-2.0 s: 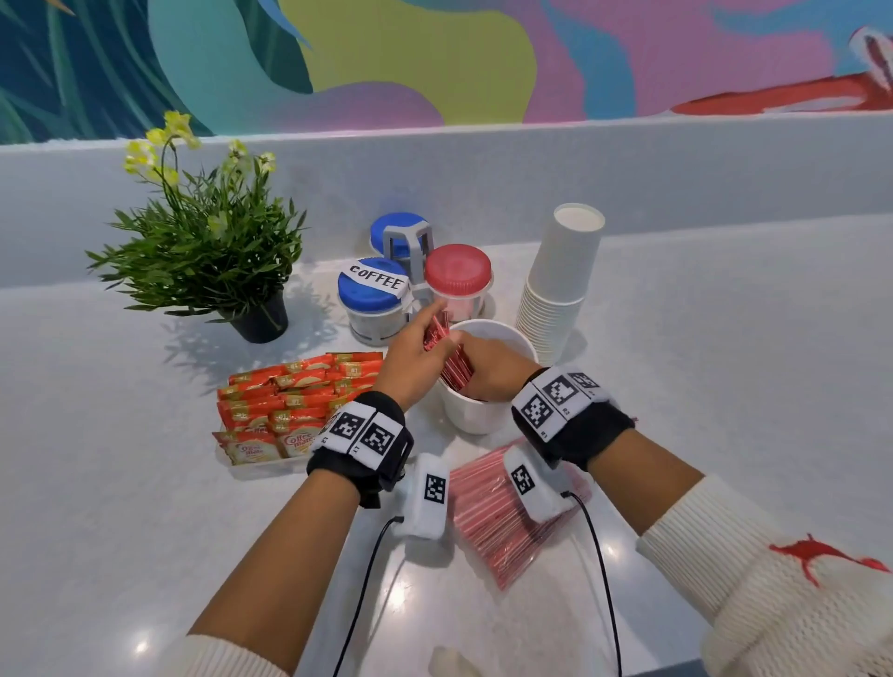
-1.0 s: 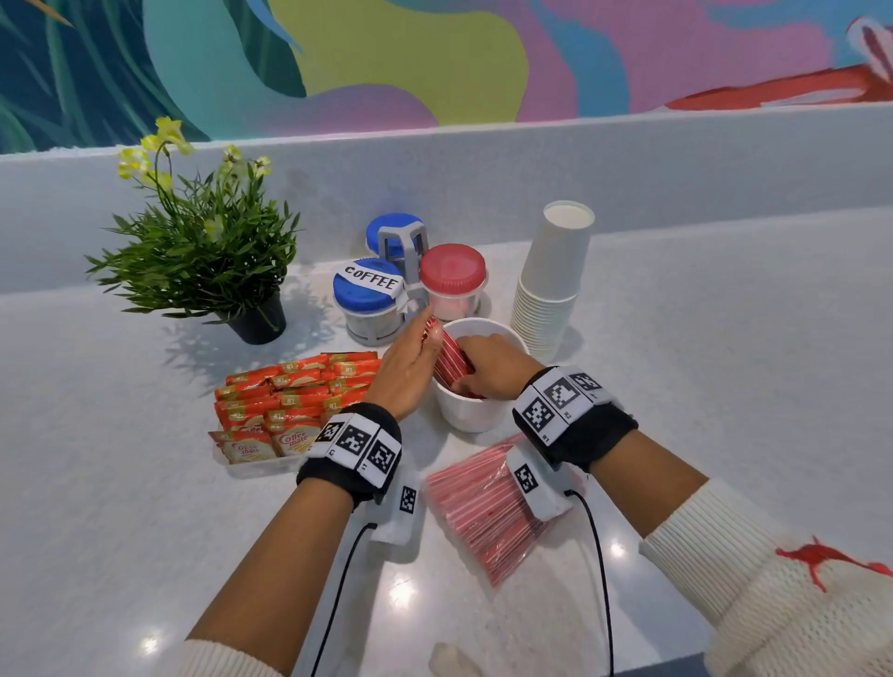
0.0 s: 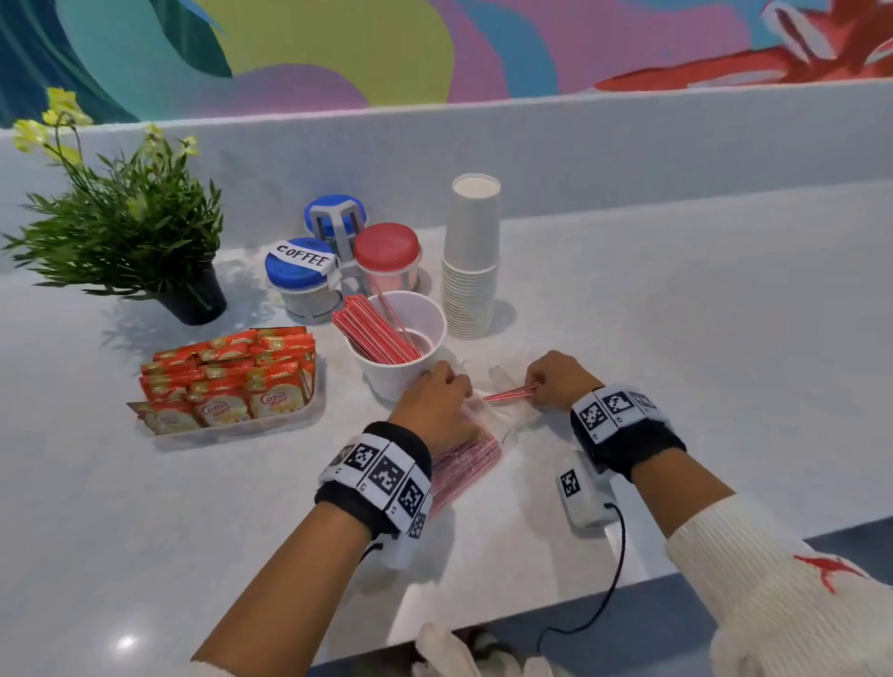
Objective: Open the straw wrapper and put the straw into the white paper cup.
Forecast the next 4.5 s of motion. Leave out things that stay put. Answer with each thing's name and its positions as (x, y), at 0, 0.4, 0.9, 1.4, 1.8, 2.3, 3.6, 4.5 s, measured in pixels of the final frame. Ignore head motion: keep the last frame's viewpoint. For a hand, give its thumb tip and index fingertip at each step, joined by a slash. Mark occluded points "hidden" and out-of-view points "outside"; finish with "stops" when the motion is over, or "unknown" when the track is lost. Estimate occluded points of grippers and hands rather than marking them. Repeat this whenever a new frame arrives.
clear plastic bag of red straws: (460, 454) (462, 453) (460, 449) (455, 453) (455, 456) (452, 453) (419, 464) (442, 455)
a few red striped straws: (508, 395) (496, 396) (494, 395) (488, 381) (484, 369) (498, 368) (396, 320) hidden
left hand: (480, 425)/(472, 389) (472, 459)/(460, 402) (464, 451)/(456, 395) (451, 426)/(455, 393) (453, 423)/(455, 389) (458, 439)/(453, 385) (311, 313)/(312, 293) (426, 462)/(408, 422)
right hand: (538, 394)/(528, 394) (511, 391)/(503, 378) (506, 406)/(499, 388) (508, 384)/(512, 374) (479, 363)/(476, 364) (482, 339)/(478, 369) (398, 322)/(399, 322) (459, 402)/(442, 397)

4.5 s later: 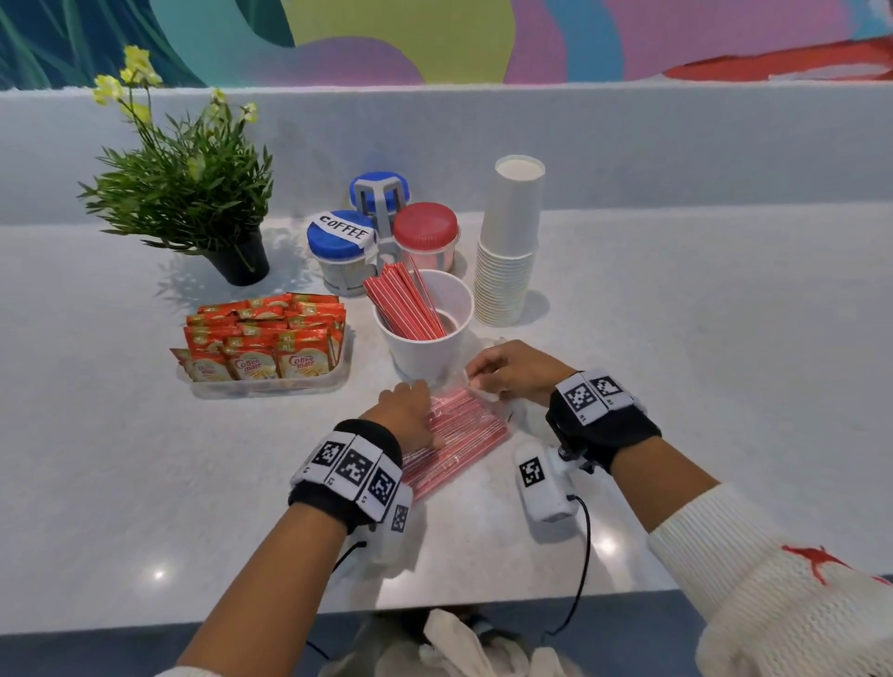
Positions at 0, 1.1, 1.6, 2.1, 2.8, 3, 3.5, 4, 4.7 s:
clear plastic bag of red straws: (455, 436) (456, 426) (464, 423) (460, 426) (467, 424) (469, 423) (432, 436) stops
bunch of red striped straws: hidden hidden (485, 365) (493, 350) (521, 315) (509, 346) (513, 247) (395, 297) (406, 300)
left hand: (439, 441)/(427, 400) (457, 402)/(448, 373) (468, 400)/(460, 386) (461, 399)/(459, 388) (476, 386)/(478, 341) (468, 420)/(473, 361) (443, 344)/(444, 322) (368, 298)/(368, 286) (374, 273)/(387, 262)
right hand: (478, 387)/(462, 379) (495, 380)/(482, 376) (499, 350)/(493, 348) (498, 334)/(496, 334) (497, 298)/(506, 319) (489, 340)/(500, 347) (492, 257)/(496, 264) (389, 321)/(392, 309) (413, 322)/(425, 295)

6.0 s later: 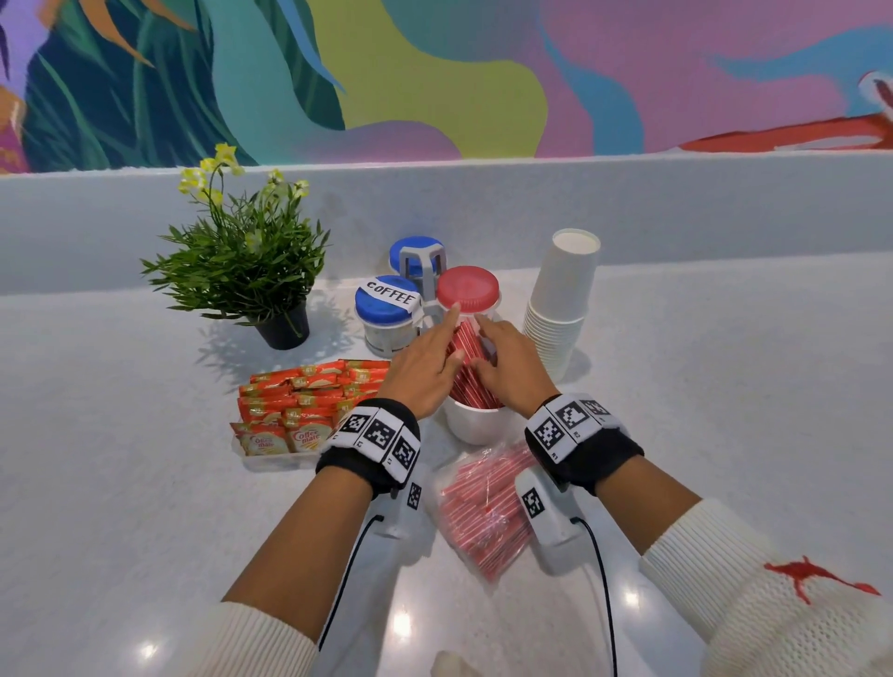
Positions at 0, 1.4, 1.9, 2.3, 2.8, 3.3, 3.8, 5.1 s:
clear plastic bag of red straws: (487, 508) (524, 492) (524, 488) (527, 490) (528, 487) (532, 493) stops
bunch of red striped straws: hidden hidden hidden (544, 446) (546, 441) (542, 430) (561, 408) (578, 384)
left hand: (464, 350)/(456, 307) (515, 489)/(511, 443) (508, 479)/(525, 435) (514, 477)/(510, 440) (516, 471)/(518, 454) (531, 465)/(530, 448) (530, 466)/(530, 449) (530, 457)/(522, 431)
right hand: (472, 356)/(465, 319) (547, 429)/(559, 443) (553, 441)/(542, 447) (564, 435)/(568, 437) (570, 453)/(566, 437) (545, 416)/(546, 425) (551, 395)/(561, 401) (554, 335)/(559, 369)

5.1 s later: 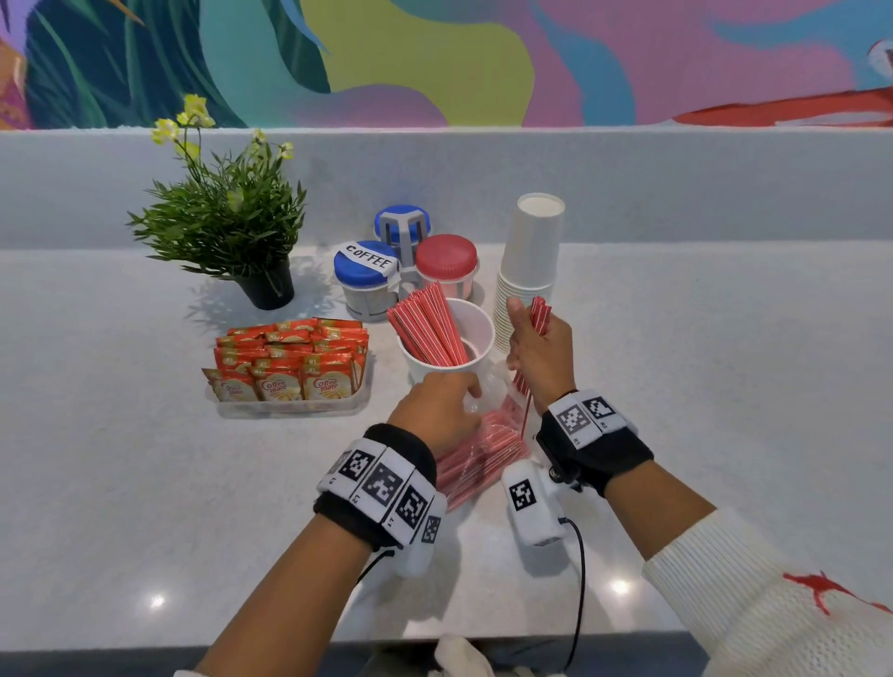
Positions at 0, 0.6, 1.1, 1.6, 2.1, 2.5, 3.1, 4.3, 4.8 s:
clear plastic bag of red straws: (481, 451) (442, 463) (442, 463) (442, 463) (442, 463) (442, 463) (442, 463) (482, 453) (481, 447)
bunch of red striped straws: (530, 345) (434, 265) (418, 311) (434, 324) (440, 325) (436, 326) (438, 328) hidden hidden
left hand: (482, 415)/(479, 391) (399, 309)/(393, 293) (389, 300)/(396, 293) (403, 310)/(404, 277) (418, 323)/(415, 266) (414, 328)/(415, 273) (431, 322)/(404, 282) (475, 460)/(465, 404) (477, 430)/(468, 418)
right hand: (510, 296)/(513, 329) (416, 204)/(421, 244) (396, 264)/(399, 288) (450, 268)/(454, 274) (462, 288)/(470, 283) (456, 287)/(457, 269) (439, 291)/(430, 264) (509, 399)/(499, 403) (514, 396)/(508, 401)

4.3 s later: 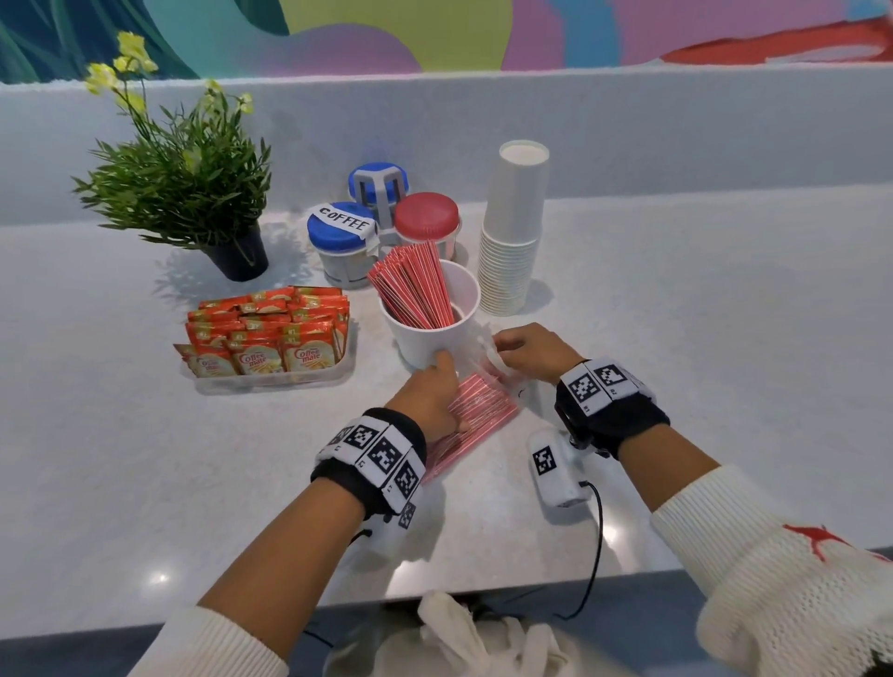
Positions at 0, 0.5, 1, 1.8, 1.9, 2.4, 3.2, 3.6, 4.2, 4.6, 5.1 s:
clear plastic bag of red straws: (472, 415) (471, 410) (471, 412) (472, 407) (475, 409) (483, 412) (469, 410) (451, 414) stops
bunch of red striped straws: hidden hidden (499, 355) (513, 310) (517, 310) (565, 250) (527, 290) (440, 211) (422, 269) (407, 266) (416, 285)
left hand: (465, 422)/(452, 368) (466, 393)/(456, 381) (467, 390)/(455, 387) (473, 383)/(465, 380) (474, 384)/(466, 382) (484, 387)/(488, 355) (471, 383)/(479, 340) (403, 268)/(393, 237) (390, 268)/(387, 250) (379, 269)/(380, 249) (372, 269)/(380, 252)
right hand: (496, 360)/(487, 364) (502, 357)/(496, 362) (511, 348)/(511, 339) (475, 311)/(488, 322) (474, 306)/(481, 323) (539, 229)/(528, 273) (508, 218)/(514, 257) (427, 125)/(434, 177) (409, 188)/(406, 224) (384, 185)/(389, 224) (425, 220)/(419, 218)

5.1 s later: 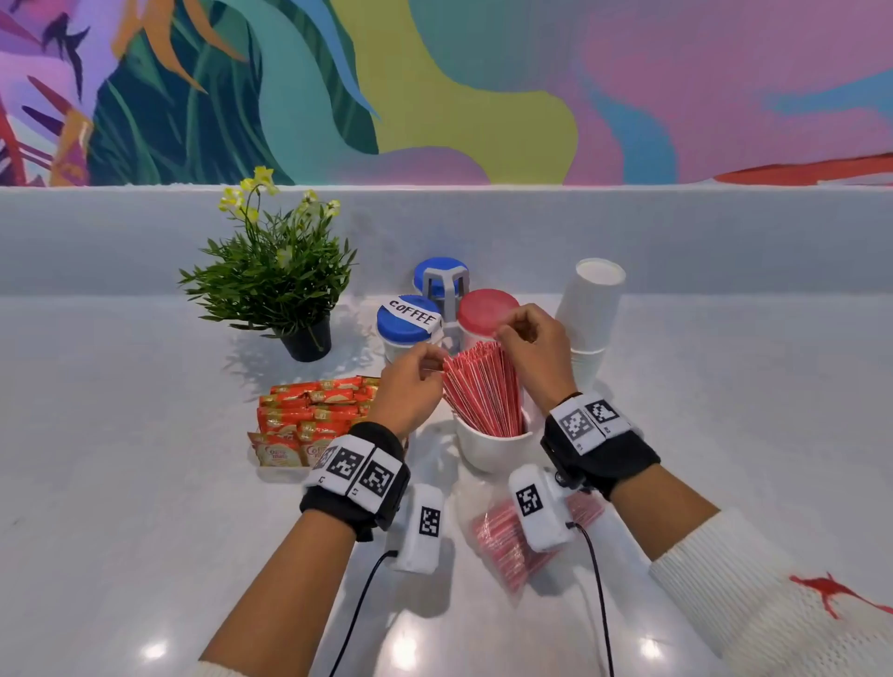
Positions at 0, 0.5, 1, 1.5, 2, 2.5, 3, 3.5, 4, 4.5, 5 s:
clear plastic bag of red straws: (520, 537) (520, 537) (520, 537) (520, 537) (520, 537) (575, 522) (562, 506) (562, 504) (561, 509) (552, 510) (554, 520)
bunch of red striped straws: hidden hidden hidden hidden hidden hidden hidden hidden (562, 478) (584, 450) (583, 417)
left hand: (445, 371)/(453, 353) (462, 378)/(455, 341) (459, 380)/(460, 332) (466, 383)/(468, 340) (552, 388)/(552, 371) (556, 533)/(541, 469) (523, 521)/(521, 470) (532, 515)/(521, 477) (523, 506)/(513, 486) (532, 496)/(513, 490) (536, 499)/(526, 498)
right hand: (500, 327)/(494, 325) (474, 431)/(476, 350) (487, 389)/(478, 331) (466, 406)/(464, 338) (581, 377)/(574, 377) (587, 467)/(570, 459) (575, 470)/(556, 478) (569, 470)/(558, 465) (583, 448)/(584, 460) (575, 443)/(584, 434) (558, 419)/(560, 432)

